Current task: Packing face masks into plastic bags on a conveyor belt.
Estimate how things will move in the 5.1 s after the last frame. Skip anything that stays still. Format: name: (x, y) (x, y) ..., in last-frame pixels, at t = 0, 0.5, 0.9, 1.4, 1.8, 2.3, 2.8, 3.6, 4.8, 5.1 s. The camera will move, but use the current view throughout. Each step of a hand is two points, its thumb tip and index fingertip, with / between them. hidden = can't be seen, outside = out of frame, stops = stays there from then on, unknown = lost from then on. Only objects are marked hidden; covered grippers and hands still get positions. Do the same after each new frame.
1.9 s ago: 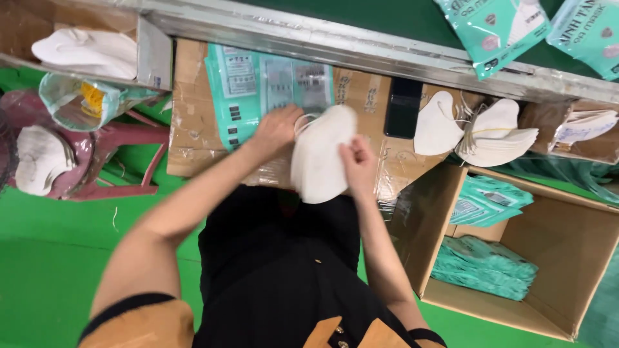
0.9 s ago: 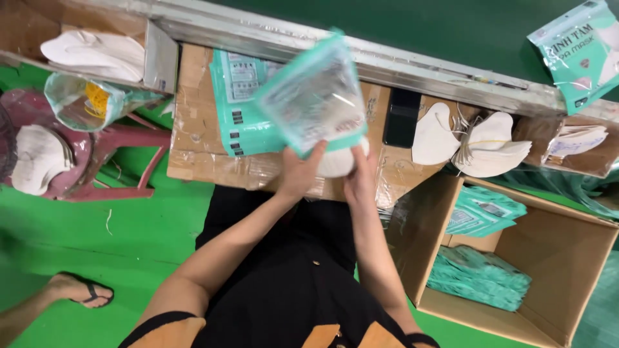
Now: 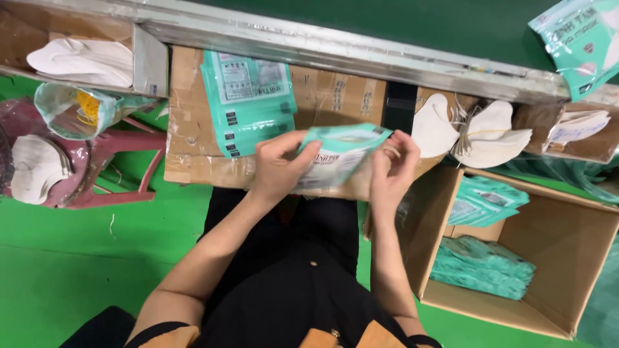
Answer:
teal plastic mask bag: (339, 157) (336, 172) (333, 174) (404, 106) outside stops
stack of empty teal bags: (250, 102) (250, 102) (250, 102) (250, 102) (246, 94) (245, 89) (245, 94) (249, 98) stops
small bunch of white face masks: (82, 62) (82, 62) (82, 62) (82, 62) (82, 62) (82, 62) (82, 62) (82, 62) (357, 38) (364, 50)
left hand: (319, 145)/(318, 136) (319, 155)/(317, 152) (323, 162)/(320, 156) (300, 130)/(287, 97) (225, 108)/(205, 87) (219, 113)/(201, 97) (218, 92)/(191, 68) (153, 90)/(110, 71) outside outside
right hand: (374, 150)/(387, 137) (368, 156)/(368, 152) (349, 162)/(350, 154) (418, 110)/(429, 110) (306, 91)/(307, 83) (285, 103)/(294, 85) (267, 89)/(287, 57) (318, 101)/(311, 87) (368, 64)/(379, 44) (382, 69)/(389, 46)

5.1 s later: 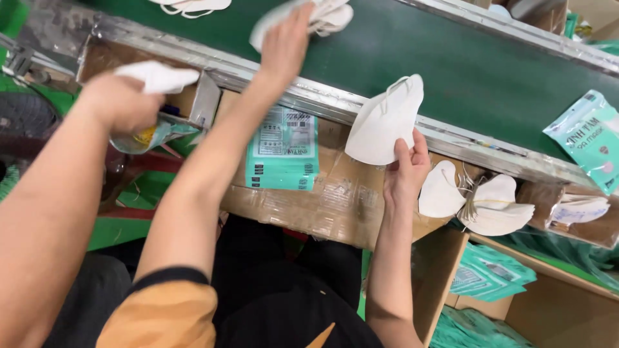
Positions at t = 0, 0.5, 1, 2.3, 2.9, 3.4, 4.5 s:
stack of white face masks: (305, 19) (382, 162) (372, 204) (321, 198) (346, 183) (340, 156) hidden
teal plastic mask bag: hidden (293, 135) (293, 135) (294, 145) (343, 139) (343, 155) (358, 215)
left hand: (302, 33)/(308, 8) (363, 180)/(364, 155) (366, 224)/(365, 168) (307, 168)/(308, 166) (336, 182)/(335, 174) (355, 230)/(360, 226) (347, 197)/(345, 192)
right hand: (399, 141)/(407, 124) (380, 183)/(411, 168) (363, 217)/(389, 187) (328, 185)/(332, 179) (355, 179)/(365, 170) (364, 189)/(362, 184) (383, 204)/(385, 200)

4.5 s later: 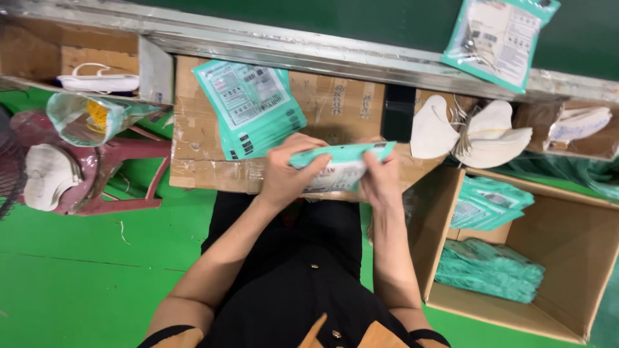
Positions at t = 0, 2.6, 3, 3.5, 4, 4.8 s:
left hand: (322, 151)/(319, 145) (351, 345)/outside outside outside outside (434, 232)/(458, 239)
right hand: (365, 149)/(367, 144) (380, 101)/(372, 83) (380, 102)/(370, 85) (381, 113)/(370, 96) (382, 108)/(370, 93) (378, 121)/(367, 105)

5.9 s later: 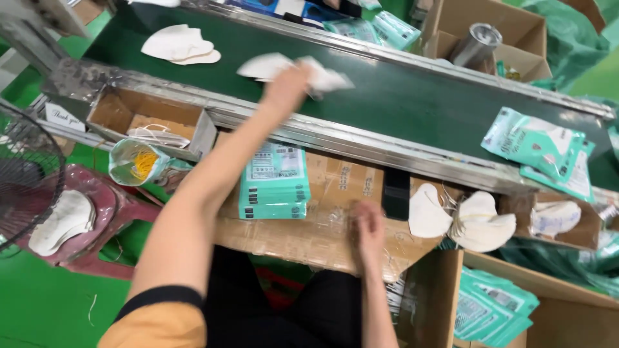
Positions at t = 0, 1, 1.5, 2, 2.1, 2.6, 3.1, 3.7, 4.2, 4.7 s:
stack of white face masks: (295, 73) (356, 232) (373, 214) (321, 208) (323, 221) (329, 254) (335, 250) (346, 261) (322, 212) hidden
teal plastic mask bag: (275, 171) (275, 171) (270, 168) (276, 178) (277, 189) (323, 182) (343, 189) (355, 198) (339, 189) (318, 244)
left hand: (307, 88)/(308, 75) (346, 242)/(344, 192) (284, 199)/(290, 190) (301, 206)/(297, 194) (300, 219)/(298, 210) (318, 227)/(316, 225) (314, 232)/(309, 215) (325, 244)/(320, 230) (310, 236)/(306, 222) (307, 241)/(307, 218)
right hand: (361, 212)/(365, 198) (341, 240)/(380, 206) (384, 220)/(382, 211) (327, 203)/(330, 192) (327, 213)/(325, 202) (330, 234)/(338, 230) (343, 232)/(341, 227) (345, 241)/(350, 230) (337, 237)/(333, 228) (339, 255)/(347, 243)

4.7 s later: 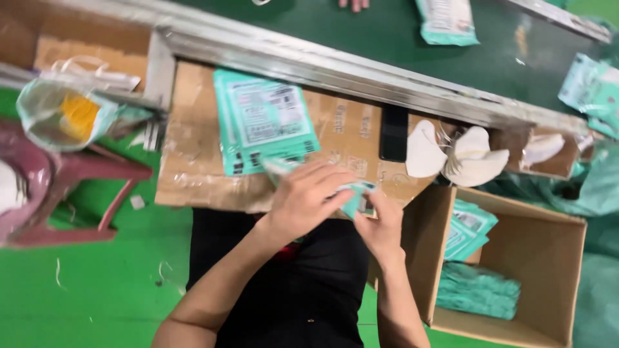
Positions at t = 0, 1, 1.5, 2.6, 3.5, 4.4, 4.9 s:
teal plastic mask bag: (324, 186) (329, 213) (462, 78) (513, 78) (509, 63) (537, 109) (537, 109)
left hand: (347, 192)/(349, 166) (347, 194)/(347, 191) (267, 165)/(248, 131) (204, 147)/(195, 129) (299, 188)/(300, 164) (213, 131)/(199, 101) outside
right hand: (357, 199)/(366, 186) (371, 200)/(374, 199) (465, 96)/(482, 93) (337, 135)/(329, 119) (467, 106)/(498, 93) (312, 157)/(314, 140) (318, 137)/(320, 125)

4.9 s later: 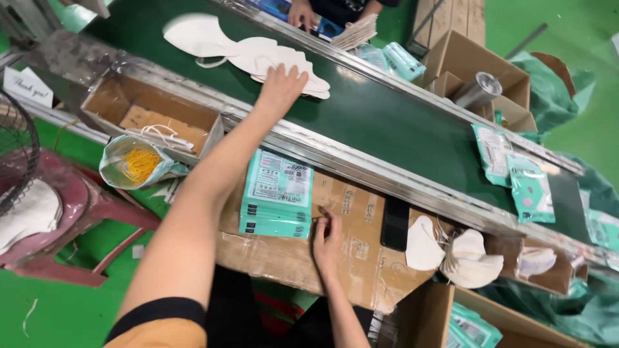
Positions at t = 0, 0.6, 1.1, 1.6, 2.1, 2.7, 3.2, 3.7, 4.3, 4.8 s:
stack of white face masks: (276, 66) (371, 264) (362, 276) (366, 285) (357, 274) (342, 269) (326, 266) (329, 270) (320, 269) (336, 267)
single white face mask: hidden hidden (369, 276) (371, 286) (365, 275) (371, 274) (378, 270) (411, 282) (398, 273) (349, 267)
left hand: (296, 95)/(303, 71) (351, 276)/(357, 212) (349, 276)/(350, 257) (351, 291)/(353, 272) (344, 287)/(346, 271) (331, 284)/(333, 268) (321, 275)/(321, 265) (324, 277)/(324, 267) (323, 276)/(325, 266) (315, 266)/(319, 261)
right hand: (325, 218)/(327, 208) (363, 274)/(379, 255) (362, 280)/(381, 263) (383, 285)/(389, 270) (373, 281)/(386, 281) (382, 279)/(390, 279) (391, 278)/(398, 279) (391, 274)/(387, 269) (378, 269)/(375, 265) (372, 269)/(379, 265)

